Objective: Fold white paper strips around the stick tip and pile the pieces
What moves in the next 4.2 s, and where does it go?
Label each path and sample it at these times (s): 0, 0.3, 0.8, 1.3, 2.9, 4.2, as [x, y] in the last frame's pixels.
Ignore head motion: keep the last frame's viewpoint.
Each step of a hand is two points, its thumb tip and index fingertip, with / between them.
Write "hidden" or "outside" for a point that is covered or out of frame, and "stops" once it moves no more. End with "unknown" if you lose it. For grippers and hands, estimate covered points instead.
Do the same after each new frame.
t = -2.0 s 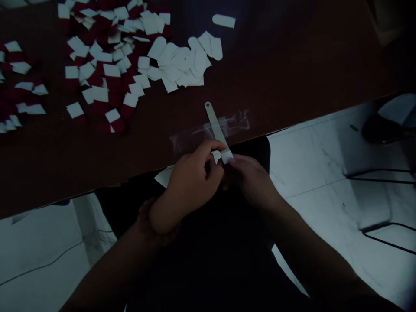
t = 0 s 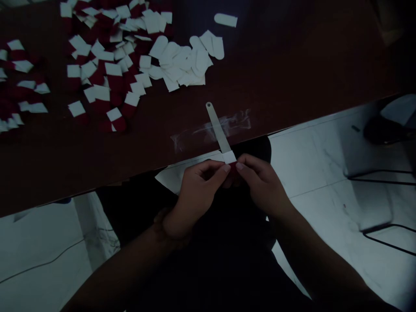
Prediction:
left hand: [230, 165]/[230, 171] [232, 167]/[233, 171] [237, 175]/[231, 169] [231, 167]/[231, 167] [20, 137]/[16, 118] [239, 179]/[237, 184]
right hand: [234, 163]/[232, 176] [235, 163]/[234, 175] [234, 166]/[232, 182] [234, 165]/[232, 178] [274, 102]/[267, 100] [237, 182]/[236, 178]

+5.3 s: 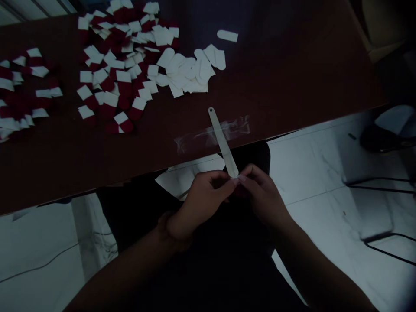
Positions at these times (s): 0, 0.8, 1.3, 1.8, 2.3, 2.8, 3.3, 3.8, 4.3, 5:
red fabric sleeve with white cuff: [237, 183] [232, 182] [236, 179] [236, 179] [237, 179] [235, 176] [235, 174] [234, 173] [234, 172] [233, 168]
left hand: [241, 182]/[239, 188] [238, 166]/[235, 176] [235, 171]/[229, 161] [238, 167]/[240, 169] [239, 167]/[238, 178] [236, 167]/[231, 175] [234, 170]/[235, 176] [233, 167]/[240, 175] [241, 170]/[249, 166] [230, 161]/[237, 166]
right hand: [237, 176]/[242, 183] [247, 167]/[243, 173] [241, 171]/[238, 185] [243, 171]/[237, 185] [242, 171]/[237, 188] [238, 181]/[238, 189] [243, 169]/[240, 174] [248, 167]/[244, 173] [248, 164]/[243, 168] [247, 164]/[241, 167]

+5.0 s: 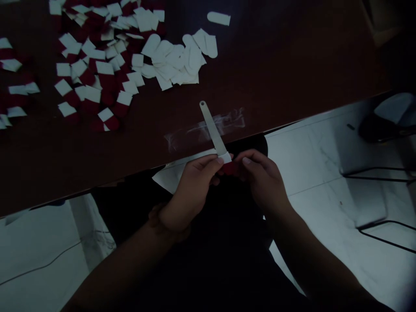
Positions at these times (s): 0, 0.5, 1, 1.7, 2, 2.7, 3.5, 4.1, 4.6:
left hand: [225, 158]/[232, 163] [224, 152]/[231, 158] [227, 156]/[230, 168] [226, 154]/[227, 171] [231, 159]/[230, 174] [206, 185]/[216, 180] [163, 140]/[164, 134] stops
right hand: [242, 159]/[236, 163] [235, 163]/[229, 172] [230, 169]/[223, 178] [232, 167]/[219, 180] [228, 169]/[222, 185] [273, 146]/[260, 156] [197, 80]/[188, 69] [222, 15]/[222, 31] [216, 37]/[221, 8]

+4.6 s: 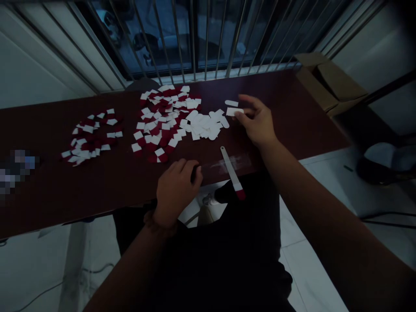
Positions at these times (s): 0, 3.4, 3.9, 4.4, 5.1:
white rounded paper strip: [235, 112] [243, 111] [247, 140] [238, 173] [236, 174]
right hand: [234, 113]/[237, 101] [239, 112]/[243, 109] [245, 135]/[246, 135] [235, 168]/[238, 165] [233, 172]/[234, 167]

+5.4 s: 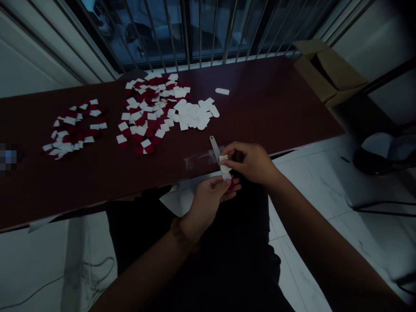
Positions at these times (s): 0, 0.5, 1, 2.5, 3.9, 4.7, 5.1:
left hand: [231, 179]/[236, 180] [232, 178]/[236, 180] [231, 174]/[235, 176] [229, 172]/[234, 174] [227, 177]/[229, 175] [223, 178]/[229, 185] [227, 181]/[233, 186]
right hand: [221, 162]/[222, 157] [222, 166]/[221, 161] [223, 161]/[223, 160] [233, 171]/[222, 171] [235, 176]/[228, 170] [230, 181]/[225, 196] [228, 183]/[226, 198]

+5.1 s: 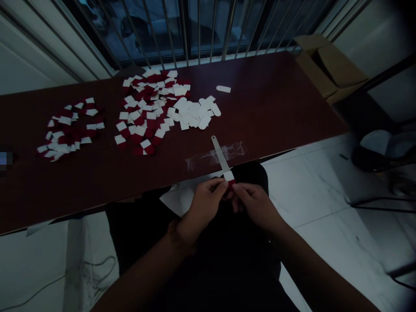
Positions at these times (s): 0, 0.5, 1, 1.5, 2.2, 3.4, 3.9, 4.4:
red fabric sleeve with white cuff: [230, 180] [230, 180] [230, 179] [230, 180] [231, 180] [230, 181] [231, 184] [235, 231]
left hand: [229, 182]/[236, 187] [231, 182]/[230, 182] [229, 176]/[232, 184] [227, 175]/[230, 184] [229, 174]/[232, 185] [235, 182]/[238, 181] [234, 183]/[238, 183] [233, 235]/[241, 238]
right hand: [231, 184]/[228, 198] [231, 186]/[227, 199] [231, 185]/[227, 197] [232, 183]/[227, 195] [231, 185]/[227, 197] [238, 172]/[228, 173] [235, 179]/[230, 178] [235, 228]/[236, 227]

